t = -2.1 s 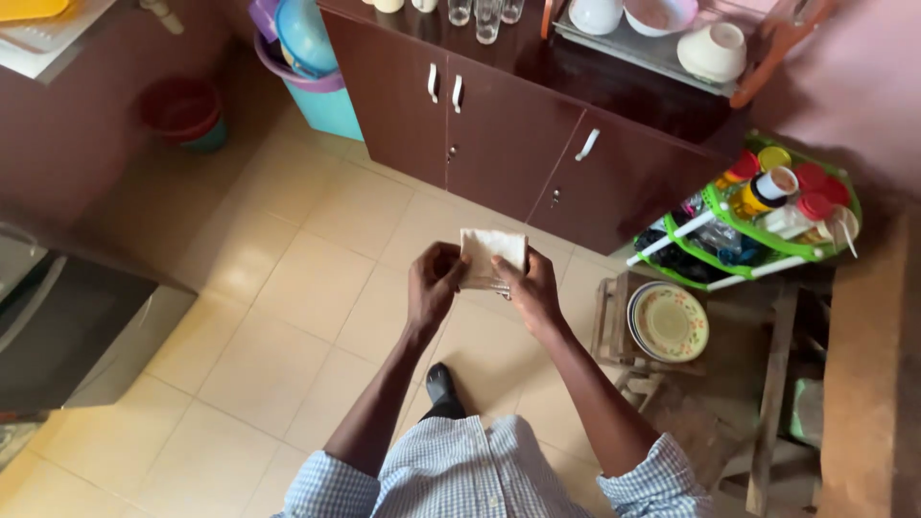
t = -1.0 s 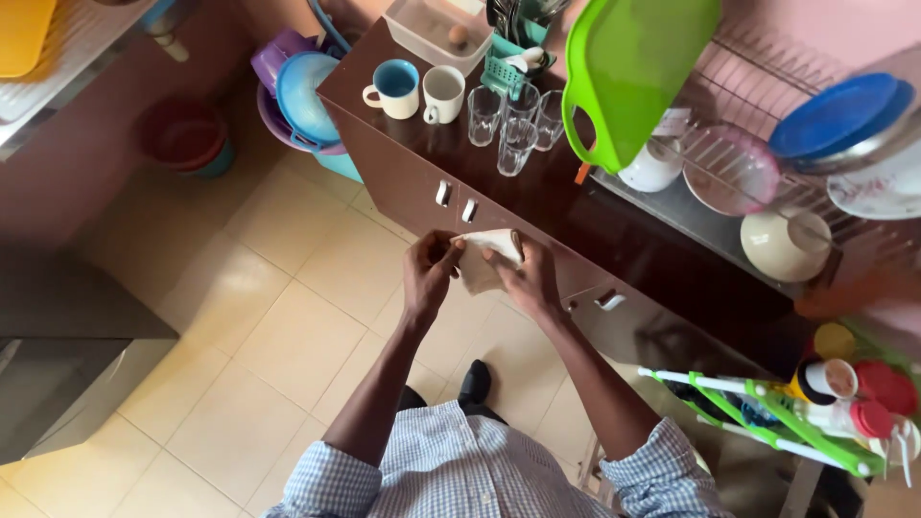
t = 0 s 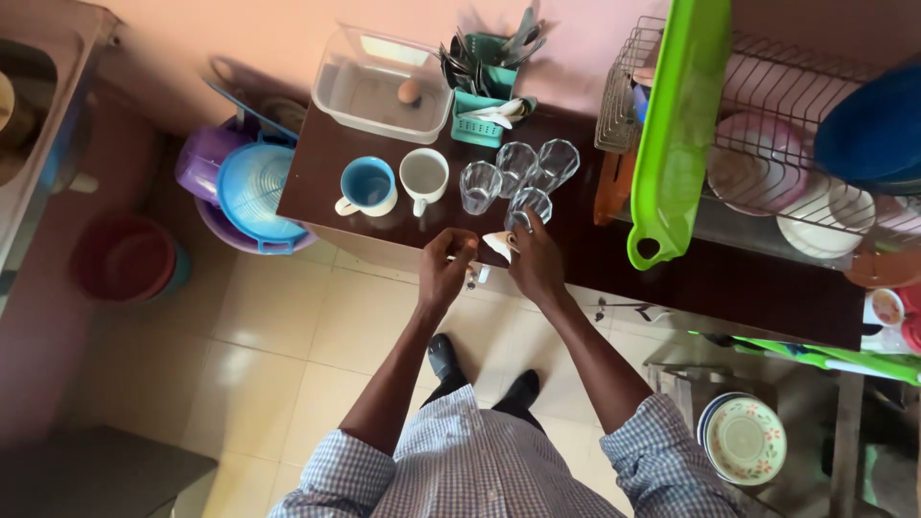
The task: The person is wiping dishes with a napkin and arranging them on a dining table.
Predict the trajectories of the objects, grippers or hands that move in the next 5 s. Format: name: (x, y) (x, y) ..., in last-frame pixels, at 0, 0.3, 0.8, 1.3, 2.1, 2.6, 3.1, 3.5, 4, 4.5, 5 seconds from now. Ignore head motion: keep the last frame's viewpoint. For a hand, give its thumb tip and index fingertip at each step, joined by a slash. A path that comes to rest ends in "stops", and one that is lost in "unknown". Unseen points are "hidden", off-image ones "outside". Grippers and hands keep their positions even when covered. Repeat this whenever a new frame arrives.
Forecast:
white paper napkin: (499, 243) (498, 237) (509, 255) (526, 324) (638, 386) (504, 388) (466, 346) (486, 365) (471, 370) (490, 375) (487, 398)
clear drinking glass: (528, 210) (529, 208) (536, 229) (529, 274) (507, 313) (484, 337) (486, 350) (488, 352) (471, 345) (497, 349) (486, 340)
left hand: (473, 243)/(474, 241) (473, 244)/(478, 239) (489, 238)/(490, 242) (508, 234)/(538, 262) (488, 292)/(514, 298) (462, 327)/(481, 323) (474, 349)/(498, 347) (464, 363)/(504, 353) (428, 364)/(483, 339) (453, 371)/(501, 340) (452, 356)/(503, 344)
right hand: (516, 254)/(515, 230) (516, 249)/(512, 231) (528, 263)/(518, 246) (550, 328)/(530, 312) (653, 385)/(678, 377) (517, 415)/(503, 397) (504, 438)/(483, 364) (472, 462)/(499, 385) (502, 474)/(501, 390) (456, 496)/(525, 396) (437, 491)/(501, 376)

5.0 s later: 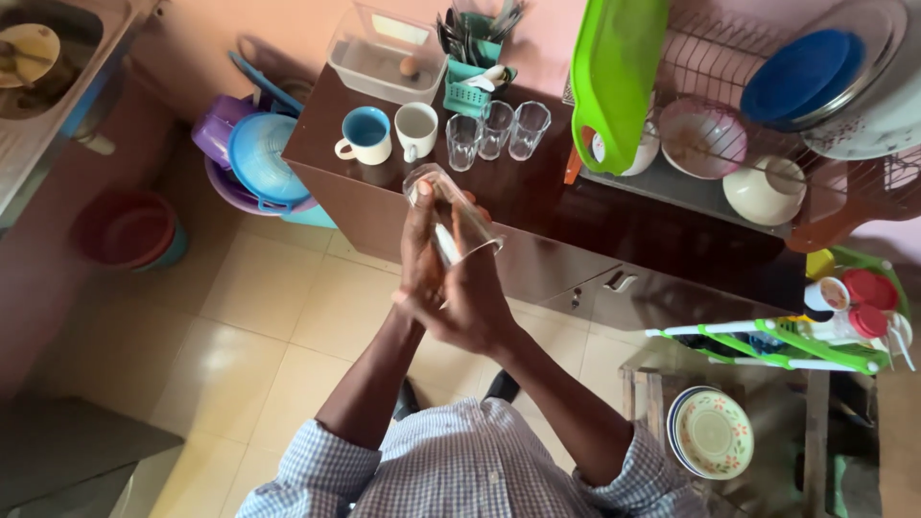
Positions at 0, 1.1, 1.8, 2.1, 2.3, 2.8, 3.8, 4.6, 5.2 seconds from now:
white paper napkin: (445, 216) (443, 189) (429, 204) (426, 224) (426, 235) (434, 250) (441, 257) (517, 223) (461, 244)
clear drinking glass: (452, 216) (452, 221) (443, 230) (429, 224) (419, 220) (434, 229) (438, 244) (428, 237) (437, 234)
left hand: (418, 186)/(463, 196) (434, 197)/(460, 186) (434, 195)/(442, 193) (405, 193)/(423, 176) (386, 178)/(412, 176) (405, 187)/(431, 187) (398, 192)/(428, 199) (380, 194)/(435, 203) (389, 181)/(446, 211)
right hand: (397, 299)/(457, 199) (393, 316)/(452, 211) (424, 304)/(443, 225) (474, 285)/(447, 224) (439, 306)/(447, 234) (465, 300)/(447, 238) (439, 296)/(443, 269) (533, 243)/(554, 213) (453, 283)/(433, 251)

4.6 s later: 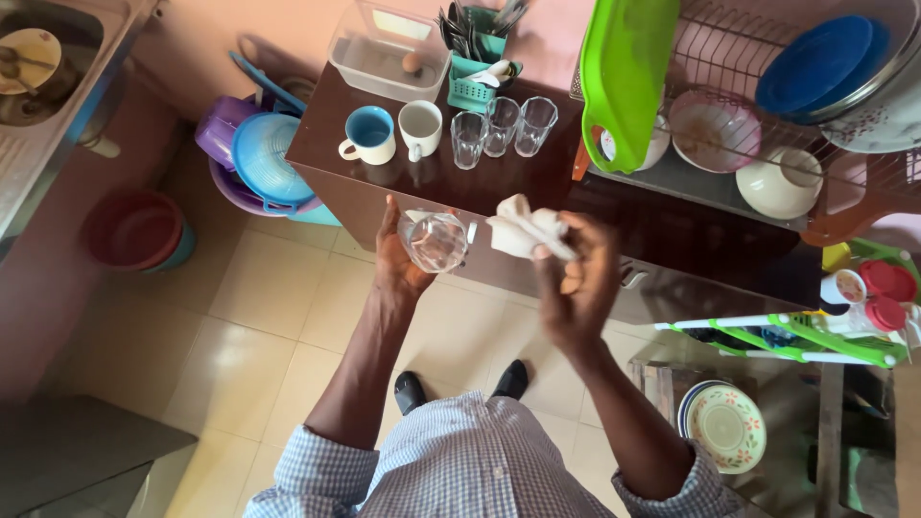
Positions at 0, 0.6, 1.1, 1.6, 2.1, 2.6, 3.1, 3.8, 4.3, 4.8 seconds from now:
white paper napkin: (527, 230) (468, 252) (523, 213) (459, 232) (478, 242) (456, 277) hidden hidden (456, 249) (441, 238)
clear drinking glass: (435, 240) (444, 240) (445, 238) (470, 291) (462, 258) (460, 269) (433, 252) (449, 265) (455, 238) (429, 268)
left hand: (385, 198)/(441, 206) (395, 187)/(453, 216) (409, 186)/(442, 201) (418, 222)/(476, 228) (500, 305)/(470, 220) (496, 288)/(459, 200) (440, 251)/(416, 203) (404, 216)/(408, 212) (414, 219)/(472, 220) (405, 229)/(454, 227)
right hand: (543, 250)/(564, 219) (461, 291)/(441, 260) (562, 214)/(558, 194) (458, 247)/(455, 214) (483, 253)/(478, 204) (463, 284)/(448, 237) (461, 294)/(455, 244) (447, 307)/(458, 227) (435, 295)/(433, 242) (436, 250)/(450, 195)

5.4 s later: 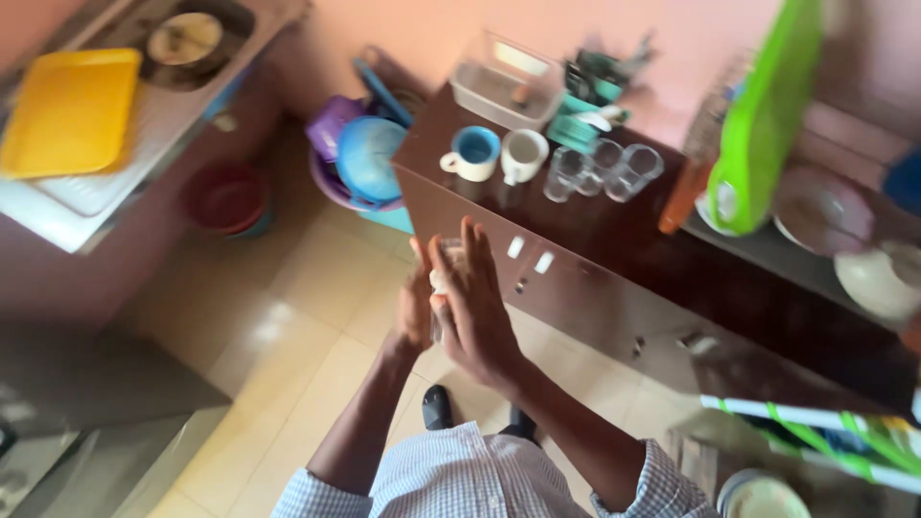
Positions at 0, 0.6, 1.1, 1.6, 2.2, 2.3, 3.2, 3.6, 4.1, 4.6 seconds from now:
white paper napkin: (443, 273) (364, 451) outside outside outside outside hidden hidden hidden hidden
clear drinking glass: (442, 288) (406, 400) outside outside outside outside outside hidden hidden hidden
left hand: (408, 247)/(465, 246) (416, 390)/(396, 341) outside outside outside outside outside unknown
right hand: (439, 296)/(438, 242) (356, 376)/(329, 380) outside outside outside outside unknown

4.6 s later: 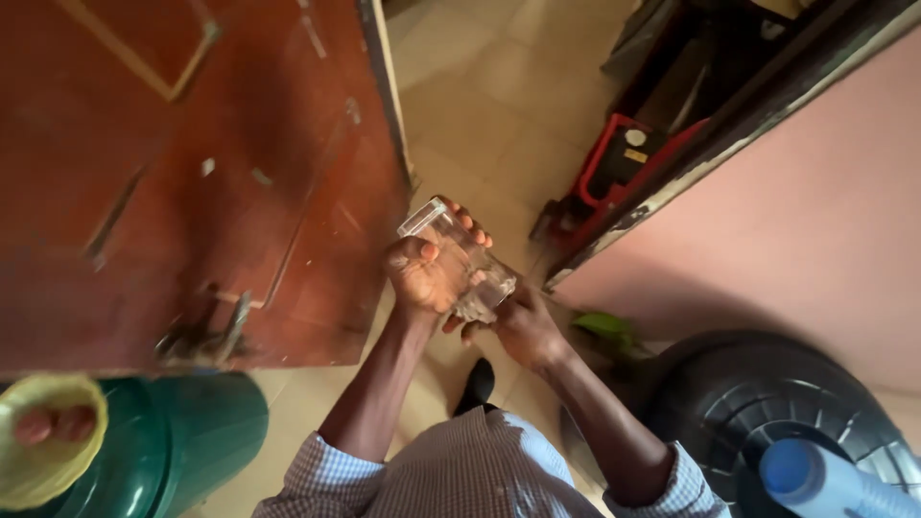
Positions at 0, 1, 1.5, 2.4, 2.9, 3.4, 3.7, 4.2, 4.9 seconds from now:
white paper napkin: (482, 304) (520, 45) outside outside outside outside outside outside outside
clear drinking glass: (458, 259) outside outside outside outside outside outside outside outside
left hand: (427, 250)/(449, 208) outside outside outside outside outside outside outside outside
right hand: (476, 290)/(462, 283) (508, 47)/(504, 44) outside outside outside outside outside outside outside

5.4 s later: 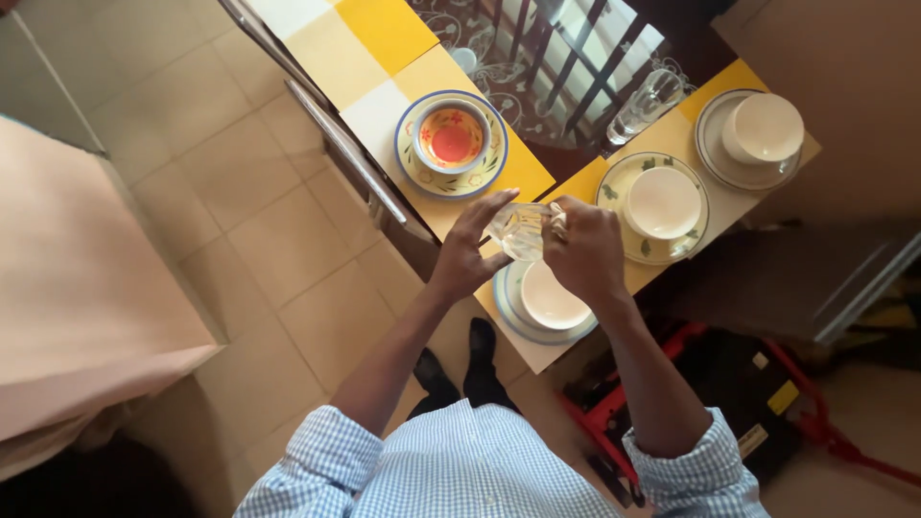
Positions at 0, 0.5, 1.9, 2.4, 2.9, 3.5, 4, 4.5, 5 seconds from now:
white paper napkin: (557, 222) (545, 194) (523, 185) (533, 189) (545, 213) (531, 303) (551, 361) (621, 472) outside
clear drinking glass: (520, 230) (513, 202) (501, 197) stops
left hand: (519, 254)/(515, 191) (525, 222)/(508, 185) (508, 214)/(488, 181) (500, 212)/(485, 180) (500, 234)/(481, 216) (500, 297)/(493, 277) (527, 343)/(527, 323) (596, 432)/(596, 415) outside
right hand: (546, 215)/(544, 216) (527, 194)/(526, 187) (514, 184)/(514, 180) (521, 187)/(522, 182) (532, 209)/(533, 204) (515, 297)/(519, 291) (538, 353)/(544, 343) (608, 458)/(614, 446) outside

